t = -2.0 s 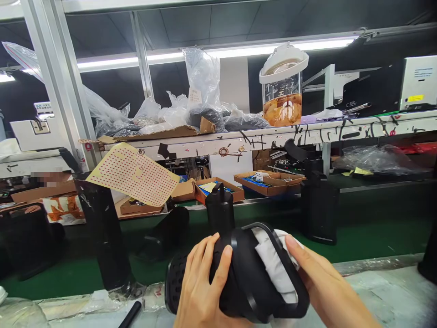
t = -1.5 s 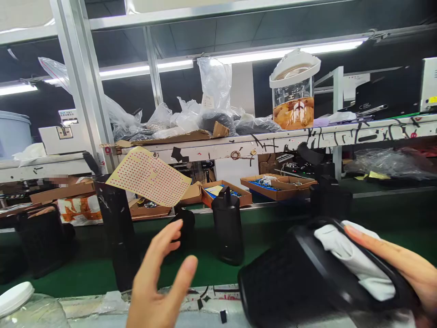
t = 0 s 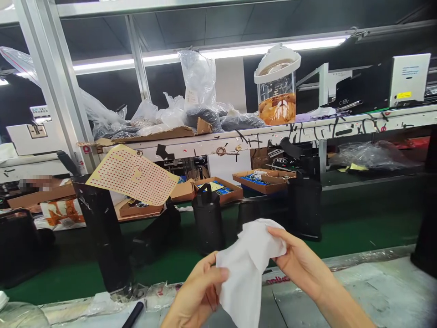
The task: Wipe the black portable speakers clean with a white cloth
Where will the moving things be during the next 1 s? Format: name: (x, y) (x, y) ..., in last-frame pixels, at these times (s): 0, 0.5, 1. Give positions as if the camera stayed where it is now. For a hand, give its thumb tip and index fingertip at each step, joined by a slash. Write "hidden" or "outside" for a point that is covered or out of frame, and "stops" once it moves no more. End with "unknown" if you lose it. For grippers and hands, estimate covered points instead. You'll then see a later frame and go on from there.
white cloth: (246, 266) (217, 269) (208, 285)
left hand: (230, 269)/(233, 257) (202, 253)/(203, 250) (200, 255)/(211, 234)
right hand: (266, 226)/(260, 222) (252, 258)/(240, 237) (225, 295)/(205, 288)

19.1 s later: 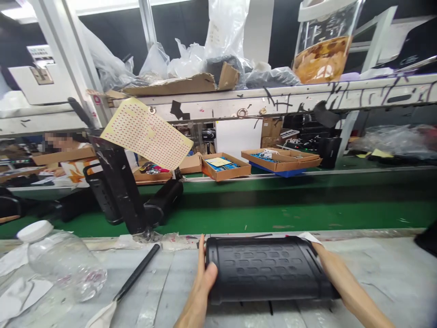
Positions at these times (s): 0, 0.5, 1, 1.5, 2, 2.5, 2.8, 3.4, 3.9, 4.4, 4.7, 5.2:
black portable speaker: (268, 269) (277, 271) (300, 259) (263, 233) (245, 223) (260, 234) (256, 232) (259, 231) (264, 231) (262, 233) stops
white cloth: (309, 239) (310, 226) (312, 199) (315, 205) (235, 202) (380, 202) (296, 195) (296, 207) (299, 209) (292, 211) stops
left hand: (209, 258)/(199, 235) (233, 325)/(213, 241) (235, 284)/(226, 228) (274, 257)/(220, 190) (241, 217)/(228, 192) (276, 265)/(222, 187) (238, 187)/(239, 188) (238, 208)/(235, 200) (234, 200)/(242, 201) (234, 196)/(241, 202) (229, 190)/(240, 201) (232, 196)/(236, 202)

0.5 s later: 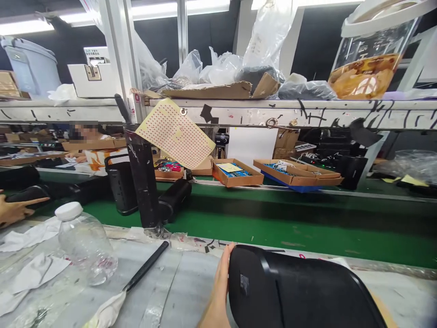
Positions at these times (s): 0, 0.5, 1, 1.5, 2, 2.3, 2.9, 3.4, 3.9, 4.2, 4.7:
black portable speaker: (300, 293) (343, 286) (291, 250) (268, 236) (289, 250) (281, 247) (286, 247) (293, 248) (290, 250) stops
white cloth: (340, 251) (357, 223) (349, 229) (259, 212) outside (337, 215) (332, 228) (340, 231) (331, 232) (327, 232) (332, 232)
left hand: outside/(228, 249) (258, 299)/(245, 238) (309, 278)/(241, 198) (266, 229)/(248, 201) (315, 288)/(245, 195) (265, 197)/(261, 198) (262, 219)/(255, 210) (259, 210)/(264, 212) (257, 206)/(262, 213) (252, 199)/(261, 212) (252, 205)/(255, 212)

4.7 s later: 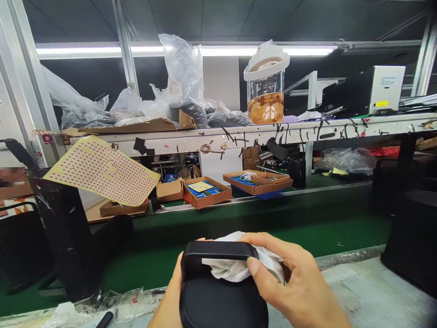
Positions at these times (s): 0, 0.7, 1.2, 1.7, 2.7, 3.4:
black portable speaker: (223, 290) (224, 290) (225, 291) (223, 290) (213, 265) (216, 266)
white cloth: (244, 261) (244, 261) (245, 264) (242, 262) (255, 256) (255, 255)
left hand: (199, 236)/(206, 241) (192, 237)/(199, 243) (193, 237)/(207, 244) (196, 237)/(206, 243) (206, 281)/(206, 229) (215, 288)/(209, 230)
right hand: (248, 260)/(230, 248) (248, 261)/(231, 250) (245, 254)/(237, 256) (244, 254)/(235, 254) (241, 220)/(231, 233) (243, 223)/(233, 237)

